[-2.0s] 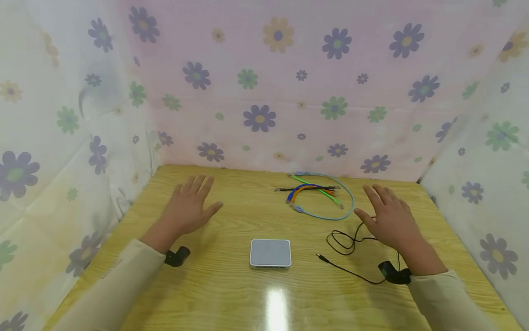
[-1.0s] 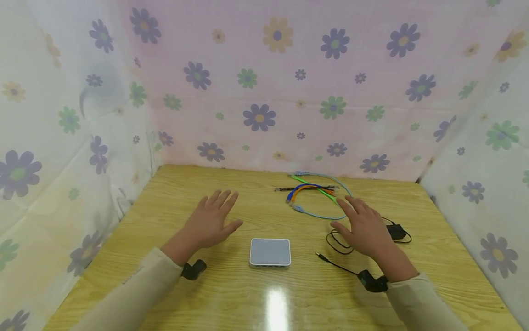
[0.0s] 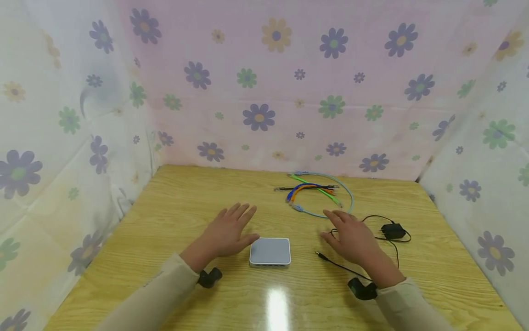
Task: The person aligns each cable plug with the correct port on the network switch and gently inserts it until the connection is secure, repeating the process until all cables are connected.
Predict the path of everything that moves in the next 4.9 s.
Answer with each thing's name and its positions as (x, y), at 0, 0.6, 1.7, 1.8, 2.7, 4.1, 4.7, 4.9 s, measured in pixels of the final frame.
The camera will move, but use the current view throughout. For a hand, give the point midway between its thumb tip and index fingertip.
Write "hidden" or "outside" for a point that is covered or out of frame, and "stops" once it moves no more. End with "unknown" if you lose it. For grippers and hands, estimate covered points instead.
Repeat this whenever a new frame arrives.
black power adapter with cord: (379, 236) (379, 236) (365, 236) stops
left hand: (251, 222) (260, 230) (272, 246) (272, 246) (276, 251) stops
right hand: (317, 224) (314, 234) (315, 255) (316, 256) (310, 254) (288, 252) stops

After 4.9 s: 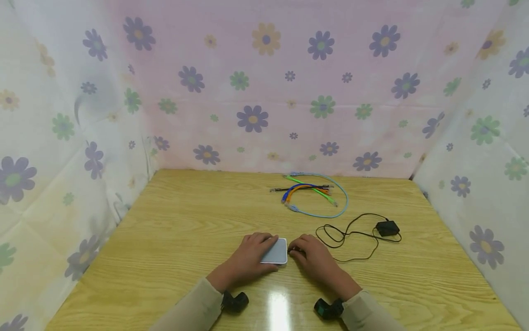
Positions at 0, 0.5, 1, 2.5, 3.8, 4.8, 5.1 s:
small white network switch: (273, 253) (273, 252) (273, 252) (273, 252) (273, 252) (268, 250) (263, 244)
left hand: (274, 251) (274, 251) (274, 250) (273, 251) (273, 252) (268, 250) (263, 245)

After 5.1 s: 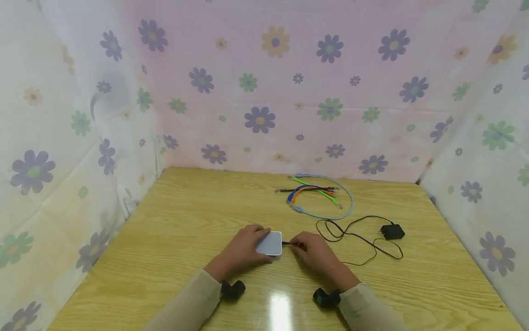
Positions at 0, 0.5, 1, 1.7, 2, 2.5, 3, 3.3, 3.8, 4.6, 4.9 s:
small white network switch: (268, 244) (267, 243) (267, 244) (263, 251) (261, 253) (258, 251) (254, 244) (252, 239) (250, 235) stops
black power adapter with cord: (349, 233) (347, 232) (347, 233) (346, 230) (344, 230) (341, 230) (339, 231) (337, 233) (340, 229) stops
left hand: (267, 244) (267, 243) (266, 243) (260, 249) (257, 254) (255, 250) (251, 242) (249, 237) stops
right hand: (285, 247) (277, 249) (271, 248) (269, 242) (266, 241) (260, 236) (255, 231) (255, 228) (254, 229) (274, 226) (295, 221)

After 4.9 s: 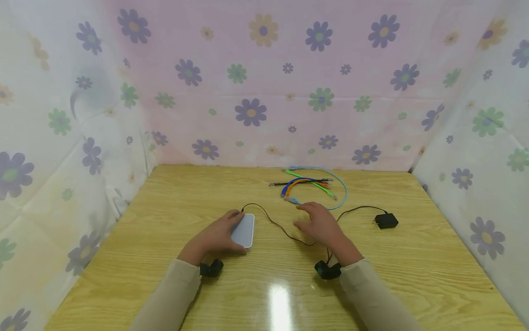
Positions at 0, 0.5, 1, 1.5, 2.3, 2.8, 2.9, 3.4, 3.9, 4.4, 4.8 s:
black power adapter with cord: (339, 218) (329, 225) (327, 222) (324, 220) (323, 209) (301, 192) (295, 181) (250, 160) (217, 147) (231, 169) (215, 177)
right hand: (289, 215) (317, 215) (327, 226) (324, 221) (316, 193) (294, 164) (285, 159) (237, 139) (215, 141) (231, 172) (216, 184)

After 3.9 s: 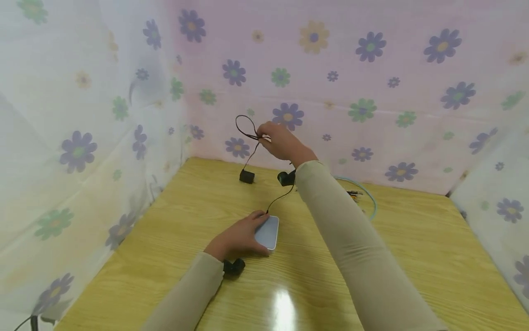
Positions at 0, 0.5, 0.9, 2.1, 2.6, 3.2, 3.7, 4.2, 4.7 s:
black power adapter with cord: (259, 147) (265, 170) (248, 177) (248, 182) stops
short dark blue ethernet cable: (337, 188) (337, 188) (337, 188) (337, 188) (337, 188) (337, 188) (319, 193) (320, 191) (343, 178)
right hand: (253, 141) (262, 173) (246, 182) (287, 189) (298, 187) (304, 192) (303, 200) (304, 200) (310, 190)

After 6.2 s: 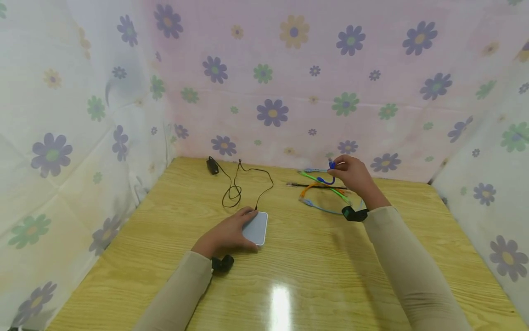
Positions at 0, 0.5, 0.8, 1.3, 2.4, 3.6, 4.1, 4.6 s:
short dark blue ethernet cable: (332, 178) (331, 177) (329, 191) (339, 222) (323, 237) (308, 242) stops
right hand: (325, 168) (323, 180) (319, 193) (312, 214) (293, 231) (272, 241) stops

